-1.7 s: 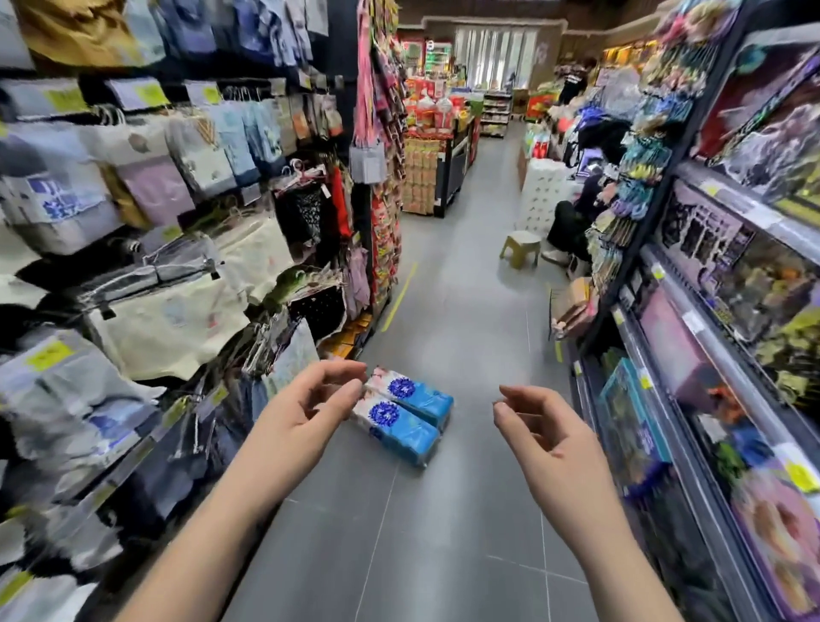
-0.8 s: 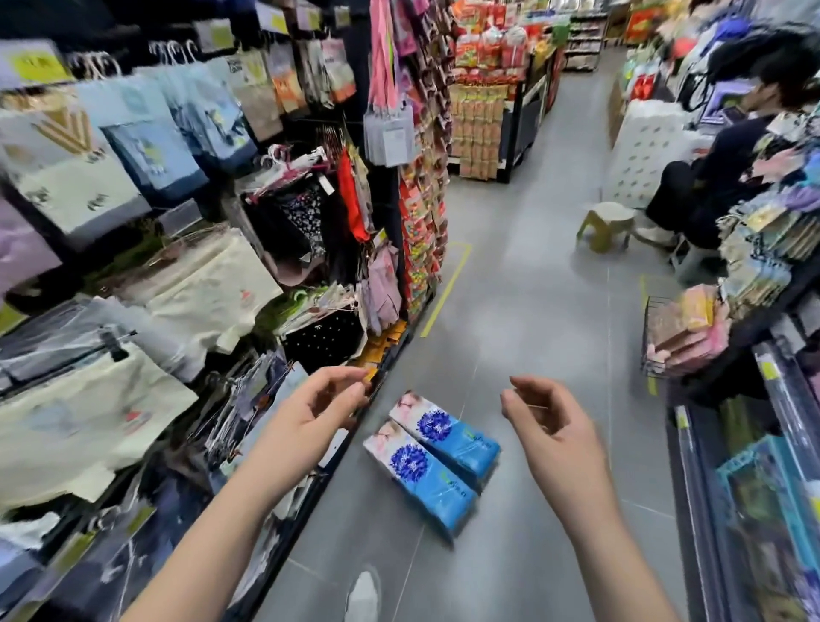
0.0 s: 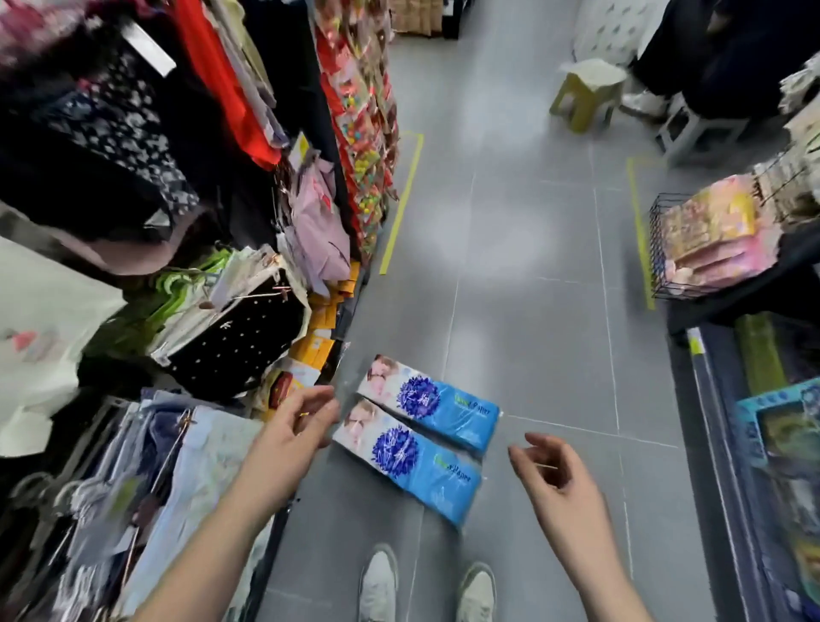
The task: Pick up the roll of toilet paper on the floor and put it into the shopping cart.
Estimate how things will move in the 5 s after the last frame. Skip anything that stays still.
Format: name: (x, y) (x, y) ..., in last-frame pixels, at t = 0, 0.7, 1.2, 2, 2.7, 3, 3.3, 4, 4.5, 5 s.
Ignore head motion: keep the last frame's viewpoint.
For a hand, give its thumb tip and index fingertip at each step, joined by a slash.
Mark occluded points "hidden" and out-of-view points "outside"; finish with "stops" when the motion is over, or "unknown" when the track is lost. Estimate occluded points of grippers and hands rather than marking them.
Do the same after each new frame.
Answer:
blue and white toilet paper pack: (409, 463) (409, 463) (407, 469) (418, 481) (428, 465) (427, 475) (425, 485) (426, 461) (439, 393) (447, 260)
left hand: (335, 407)/(339, 393) (382, 442)/(358, 434) (378, 427)/(353, 413) (392, 442)/(366, 428) (386, 456)/(361, 427) (388, 473)/(365, 440) (382, 482)/(367, 435) (379, 467)/(375, 427) (373, 407)/(366, 351) (270, 311)/(251, 159)
right hand: (508, 457)/(518, 443) (462, 478)/(481, 481) (451, 469)/(469, 482) (464, 472)/(489, 474) (472, 492)/(501, 484) (470, 509)/(502, 490) (472, 520)/(492, 475) (478, 490)/(488, 444) (521, 436)/(531, 369) (633, 341)/(664, 164)

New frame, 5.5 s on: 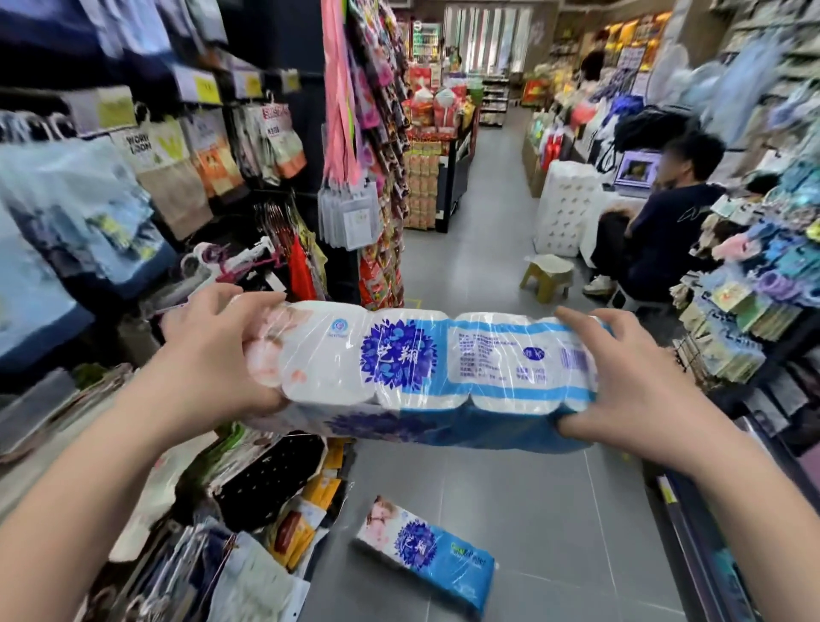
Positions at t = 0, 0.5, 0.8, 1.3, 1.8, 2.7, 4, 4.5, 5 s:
blue and white toilet paper pack: (423, 372) (363, 390) (368, 474) hidden hidden hidden hidden hidden hidden
left hand: (281, 400)/(287, 296) (209, 457)/(192, 331) outside/(103, 484) unknown
right hand: (556, 428)/(554, 309) (504, 400)/(480, 290) (476, 426)/(425, 315) outside unknown

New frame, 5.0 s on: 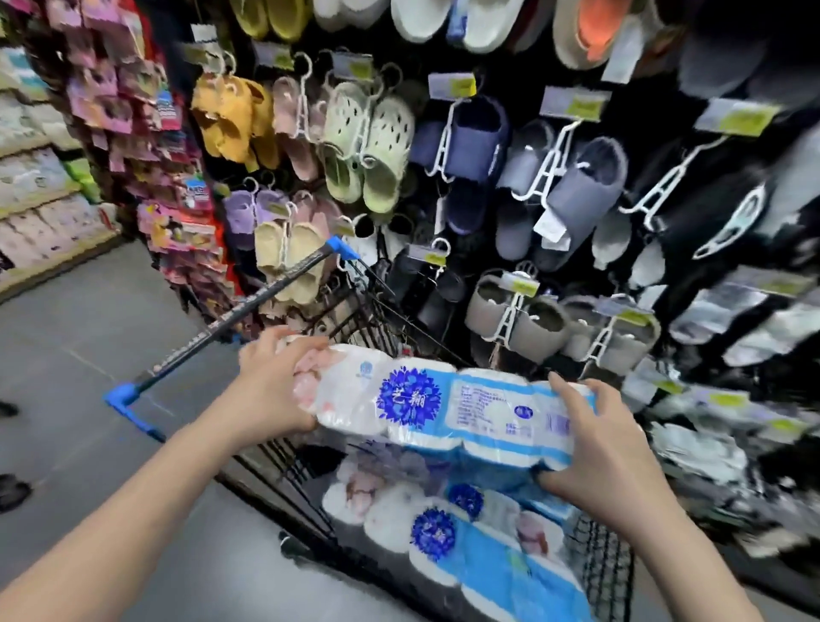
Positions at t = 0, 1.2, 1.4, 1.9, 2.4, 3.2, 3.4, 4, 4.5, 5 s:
blue and white toilet paper pack: (429, 417) (476, 472) (470, 476) (471, 476) (478, 453) hidden hidden hidden hidden hidden
left hand: (320, 420)/(327, 343) (403, 457)/(420, 409) (390, 461)/(417, 421) (411, 439)/(421, 408) (573, 357)/(595, 328) unknown
right hand: (527, 479)/(553, 372) (530, 537)/(572, 472) (529, 540)/(568, 475) (534, 497)/(561, 469) (711, 451)/(741, 435) unknown

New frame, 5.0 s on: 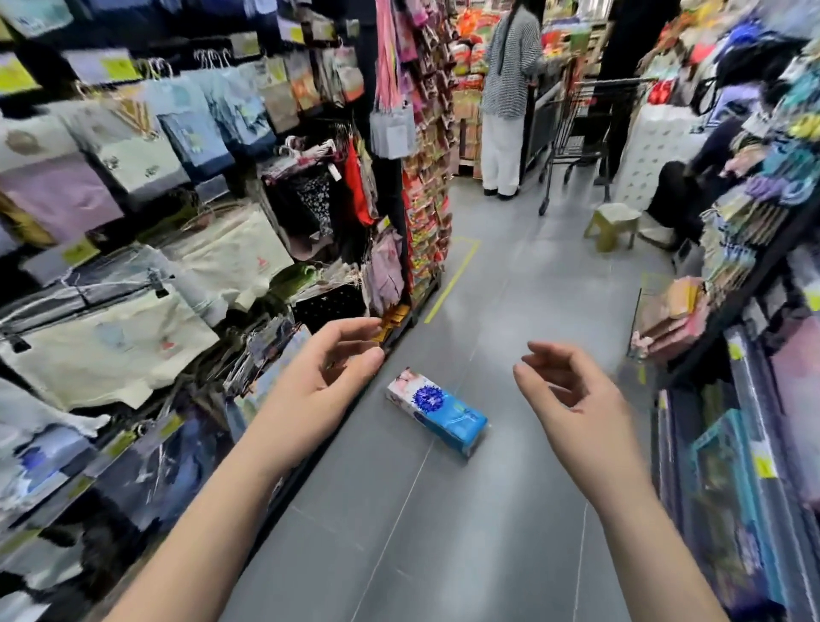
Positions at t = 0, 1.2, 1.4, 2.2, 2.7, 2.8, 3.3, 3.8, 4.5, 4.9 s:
left hand: (376, 351)/(382, 324) (398, 210)/(402, 205) (403, 241)/(404, 238) (416, 368)/(408, 365) (416, 386)/(399, 372) (416, 384)/(398, 376) (414, 393)/(396, 383) (419, 385)/(402, 374) (418, 384)/(402, 371) (413, 396)/(398, 369)
right hand: (519, 367)/(525, 350) (464, 233)/(468, 227) (469, 262)/(475, 260) (468, 391)/(477, 393) (465, 404)/(481, 412) (465, 405)/(482, 413) (472, 408)/(490, 412) (474, 404)/(490, 406) (478, 406)/(497, 402) (473, 418)/(500, 404)

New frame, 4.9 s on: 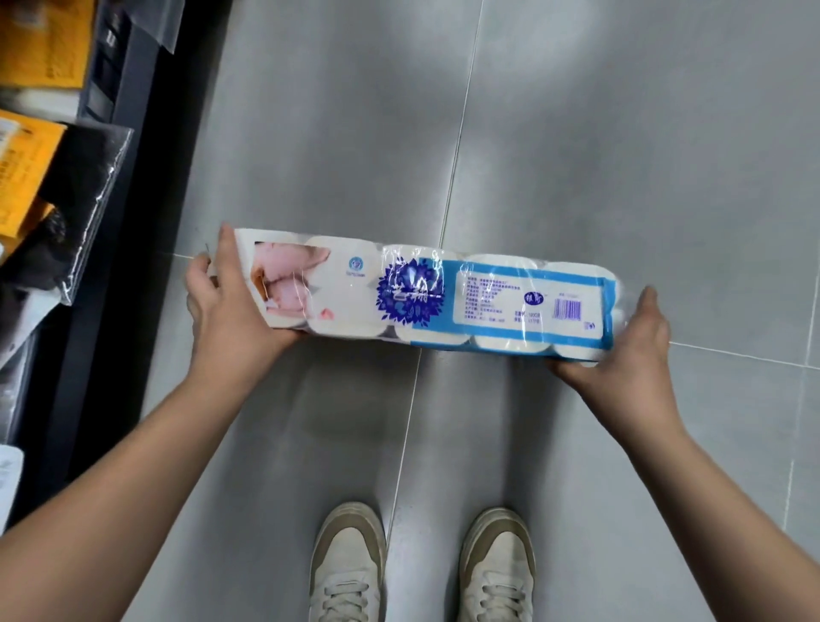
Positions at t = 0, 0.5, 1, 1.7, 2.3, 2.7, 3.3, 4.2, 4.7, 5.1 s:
blue and white toilet paper pack: (427, 295) (484, 287) hidden hidden hidden hidden hidden hidden hidden hidden
left hand: (319, 327)/(224, 235) (317, 323)/(301, 243) (281, 297)/(263, 173) unknown
right hand: (546, 360)/(638, 293) (534, 354)/(566, 253) (612, 329)/(651, 187) unknown

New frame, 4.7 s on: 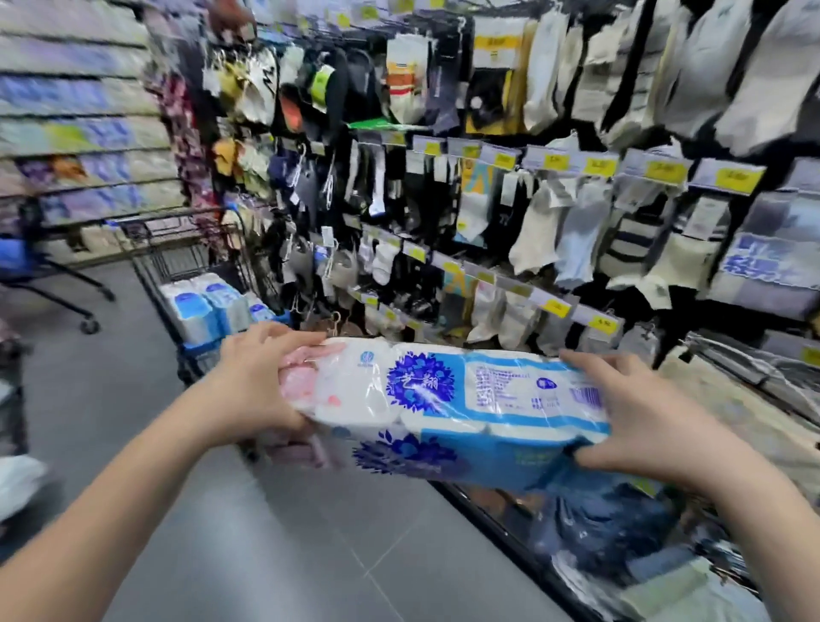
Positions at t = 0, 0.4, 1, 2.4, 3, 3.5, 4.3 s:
blue and white toilet paper pack: (442, 408) (237, 372) (126, 289) (70, 215) (155, 207) (199, 222) (231, 260)
left hand: (316, 434)/(330, 339) (99, 423)/(114, 337) (9, 324)/(5, 266) (2, 225)/(15, 198) (115, 209)/(131, 192) (174, 217)/(199, 208) (214, 257)/(235, 247)
right hand: (577, 465)/(553, 353) (342, 381)/(330, 303) (212, 283)/(193, 240) (111, 219)/(123, 197) (178, 216)/(197, 197) (203, 233)/(233, 218) (229, 274)/(261, 256)

